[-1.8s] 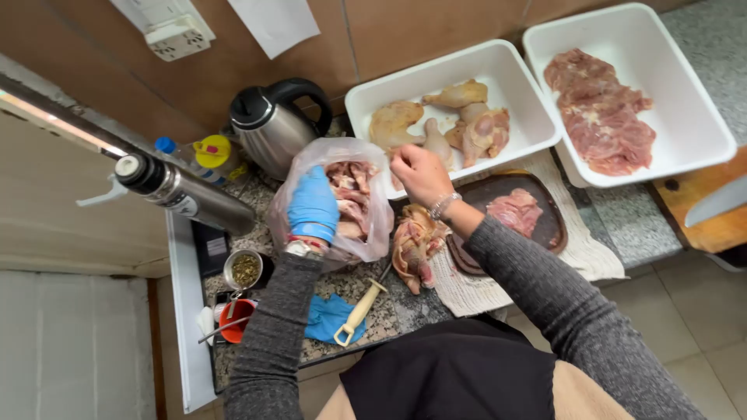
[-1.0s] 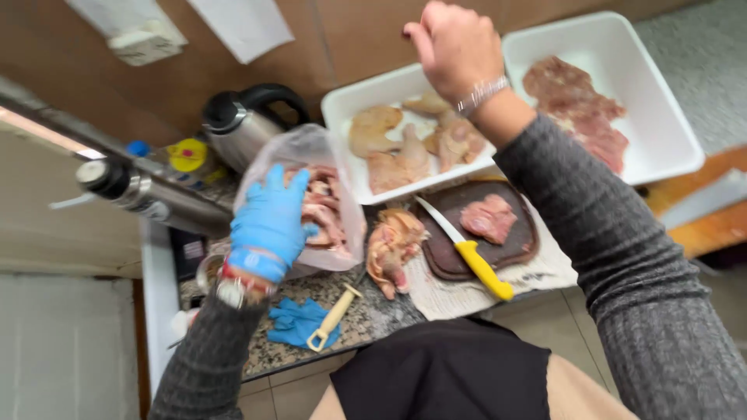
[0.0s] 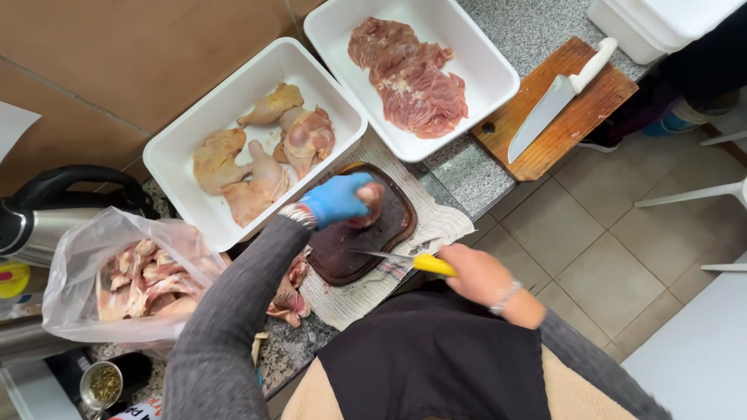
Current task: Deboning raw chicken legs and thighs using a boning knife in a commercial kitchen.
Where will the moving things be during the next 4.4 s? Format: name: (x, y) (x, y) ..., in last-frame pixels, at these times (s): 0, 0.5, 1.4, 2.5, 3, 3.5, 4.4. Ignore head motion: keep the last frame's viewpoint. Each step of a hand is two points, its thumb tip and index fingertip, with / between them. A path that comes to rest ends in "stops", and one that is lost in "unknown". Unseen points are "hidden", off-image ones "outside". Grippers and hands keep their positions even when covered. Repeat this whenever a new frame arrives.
yellow-handled boning knife: (418, 261) (465, 223) (403, 209) (468, 224) (504, 195) (546, 176) (425, 230)
boneless chicken fillet: (368, 203) (350, 199) (367, 201) (374, 197) (369, 195) hidden hidden
left hand: (363, 209)/(368, 198) (351, 193)/(351, 178) (346, 230)/(356, 215) (368, 195)/(351, 179) (373, 182)/(364, 180) (343, 4)/(324, 16) (293, 177)/(255, 143)
right hand: (450, 279)/(442, 259) (489, 250)/(492, 235) (420, 229)/(403, 209) (485, 246)/(470, 220) (511, 219)/(503, 190) (549, 199)/(540, 169) (448, 245)/(435, 213)

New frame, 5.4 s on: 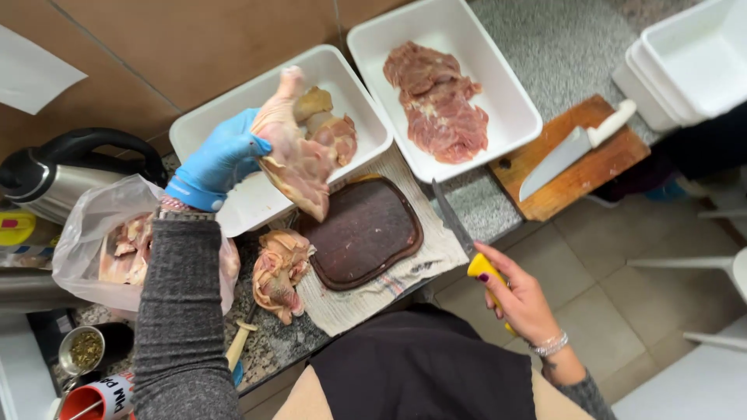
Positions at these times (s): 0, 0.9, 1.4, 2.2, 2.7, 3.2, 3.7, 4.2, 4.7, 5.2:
yellow-handled boning knife: (476, 261) (469, 287) (451, 270) (421, 272) (396, 270) (383, 235) (373, 204) (399, 213) (457, 224) (469, 236)
chicken leg quarter: (292, 149) (368, 206) (366, 229) (362, 231) (354, 228) (353, 221) (351, 218) (381, 237) (372, 236) (347, 198)
left hand: (265, 143)/(283, 126) (369, 199)/(367, 184) (362, 242)/(345, 232) (343, 227)/(343, 229) (344, 224)/(338, 228) (344, 227)/(341, 230) (343, 227)/(334, 229) (377, 237)/(353, 228) (355, 205)/(349, 211) (349, 232)/(340, 224)
right hand: (484, 278)/(477, 247) (474, 302)/(476, 276) (448, 290)/(452, 275) (422, 292)/(439, 282) (398, 288)/(415, 280) (385, 250)/(401, 241) (380, 215)/(393, 205) (406, 226)/(418, 215) (462, 240)/(471, 227) (468, 251)/(477, 246)

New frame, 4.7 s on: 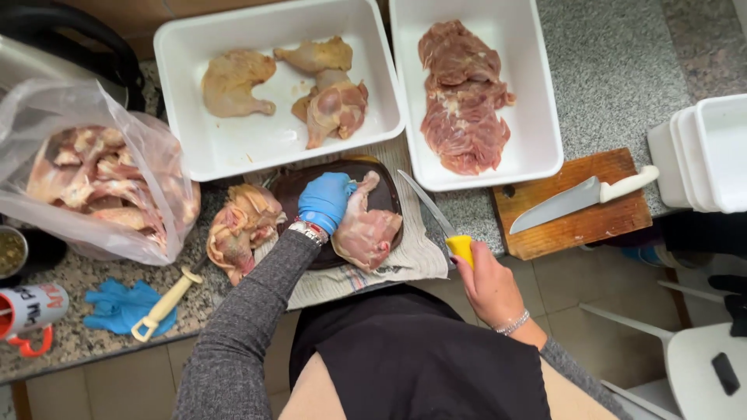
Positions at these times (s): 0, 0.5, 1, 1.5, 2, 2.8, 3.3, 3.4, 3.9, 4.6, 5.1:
yellow-handled boning knife: (456, 241) (465, 258) (426, 257) (428, 251) (447, 223) (445, 235) (451, 250) (446, 259) (406, 294) (374, 234) (400, 204)
chicken leg quarter: (365, 229) (357, 191) (352, 193) (345, 199) (341, 195) (350, 207) (360, 204) (358, 210) (343, 197) stops
left hand: (353, 185)/(345, 188) (345, 221)/(337, 209) (345, 194)/(337, 175) (340, 209)/(347, 197) (362, 211)/(360, 200) (378, 222)/(366, 225) (395, 237)/(382, 228) (393, 233)/(381, 224) (361, 219)/(360, 210) (356, 227)/(342, 213) (353, 248)/(342, 230)
right hand: (458, 260)/(470, 249) (460, 274)/(471, 271) (420, 273)/(434, 268) (425, 268)/(439, 264) (445, 241)/(461, 235) (439, 255)/(453, 245) (449, 265)/(453, 263) (448, 271)/(450, 269) (401, 312)/(418, 302) (369, 251)/(386, 243) (393, 222)/(415, 211)

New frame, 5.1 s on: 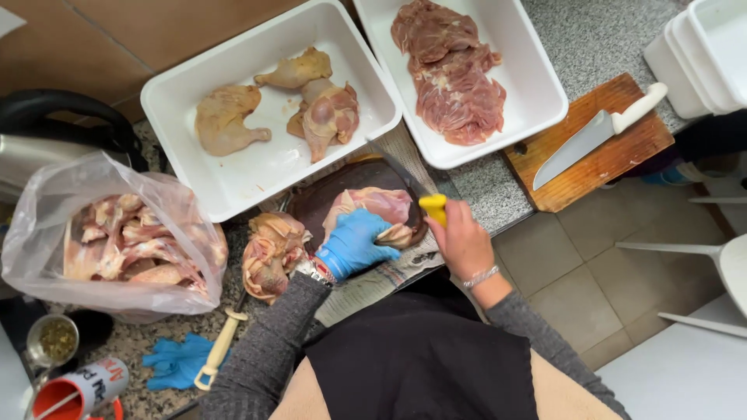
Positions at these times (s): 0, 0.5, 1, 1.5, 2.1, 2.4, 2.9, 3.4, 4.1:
yellow-handled boning knife: (430, 202) (417, 228) (414, 277) (422, 295) (374, 280) (374, 262) (430, 277) (403, 252) (368, 239)
chicken leg quarter: (371, 209) (376, 218) (362, 236) (339, 241) (360, 236) (367, 226) (363, 220) (358, 223) (351, 224)
left hand: (396, 255)/(380, 241) (383, 222)/(387, 216) (376, 248)/(386, 221) (334, 255)/(379, 245) (350, 256)/(376, 206) (377, 191)/(372, 178) (339, 251)/(359, 200) (339, 247)/(332, 246) (336, 251)/(329, 244)
right hand: (427, 220)/(446, 204) (428, 230)/(430, 238) (421, 272)/(418, 289) (430, 307)/(423, 312) (378, 284)/(375, 291) (376, 271)/(381, 274) (433, 286)/(434, 291) (409, 266)/(413, 256) (374, 243)/(375, 229)

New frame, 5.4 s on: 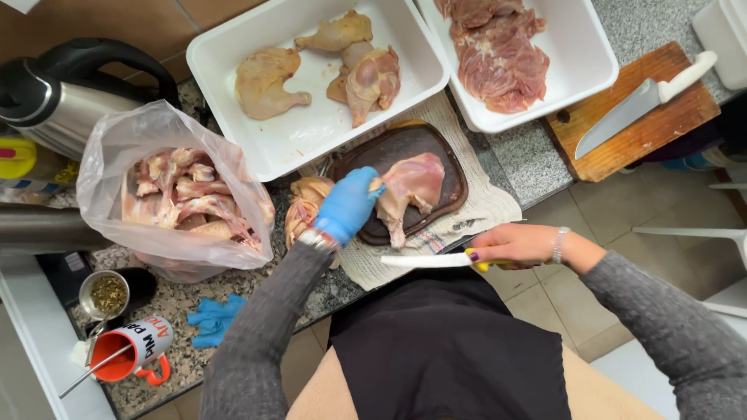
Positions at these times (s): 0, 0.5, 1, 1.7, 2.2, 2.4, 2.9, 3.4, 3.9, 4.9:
yellow-handled boning knife: (472, 259) (497, 219) (530, 208) (555, 194) (516, 199) (497, 198) (455, 200) (424, 194) (460, 122) (496, 223)
chicken leg quarter: (409, 188) (410, 182) (420, 178) (411, 182) (414, 184) (414, 184) (407, 183) (400, 179) (405, 184) (423, 174)
piece of chicken skin: (375, 186) (322, 184) (325, 191) hidden hidden hidden hidden hidden hidden hidden
left hand: (382, 185)/(373, 184) (323, 210)/(316, 192) (425, 219)/(388, 179) (403, 199)/(400, 207) (391, 203)/(391, 206) (392, 209)/(391, 206) (388, 208)/(386, 210) (393, 203)/(395, 204) (403, 200)/(395, 204) (406, 208)/(406, 205)
right hand: (474, 257)/(488, 272) (506, 220)/(503, 236) (540, 204)/(529, 220) (570, 197)/(560, 212) (527, 217)/(530, 207) (511, 219)/(523, 206) (465, 220)/(491, 208) (436, 213)/(451, 195) (468, 149)/(486, 119) (499, 237)/(506, 223)

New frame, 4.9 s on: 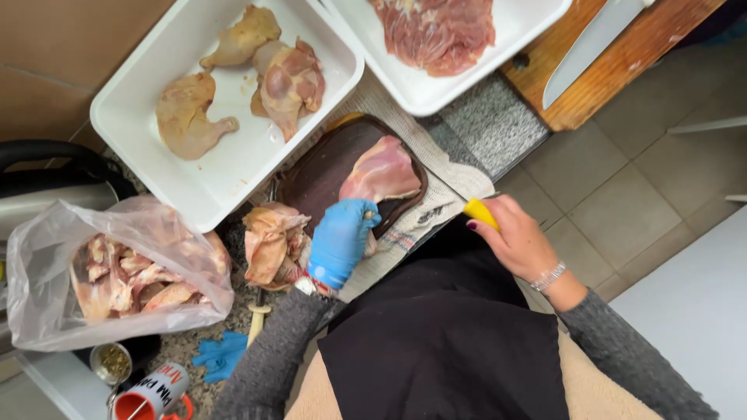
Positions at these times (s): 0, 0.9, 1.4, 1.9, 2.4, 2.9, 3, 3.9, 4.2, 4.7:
yellow-handled boning knife: (469, 207) (399, 217) (397, 235) (400, 262) (464, 193) (468, 169) (483, 179) (421, 183) (411, 188) (436, 145)
chicken leg quarter: (379, 177) (389, 181) (387, 180) (385, 192) (385, 192) (375, 192) (382, 194) (366, 194) stops
left hand: (372, 216)/(371, 213) (367, 217)/(365, 213) (369, 202)/(367, 198) (357, 199)/(352, 195) (283, 274)/(263, 257) (354, 236)/(364, 218) (366, 226)/(373, 212) (371, 223)/(342, 192) (370, 225)/(352, 196) (369, 229)/(354, 196)
right hand: (474, 222)/(480, 203) (410, 223)/(412, 210) (403, 240)/(412, 233) (406, 265)/(412, 265) (474, 193)/(478, 207) (475, 176)/(469, 170) (488, 183)/(472, 173) (449, 182)/(392, 194) (433, 180)/(384, 198) (449, 148)/(413, 155)

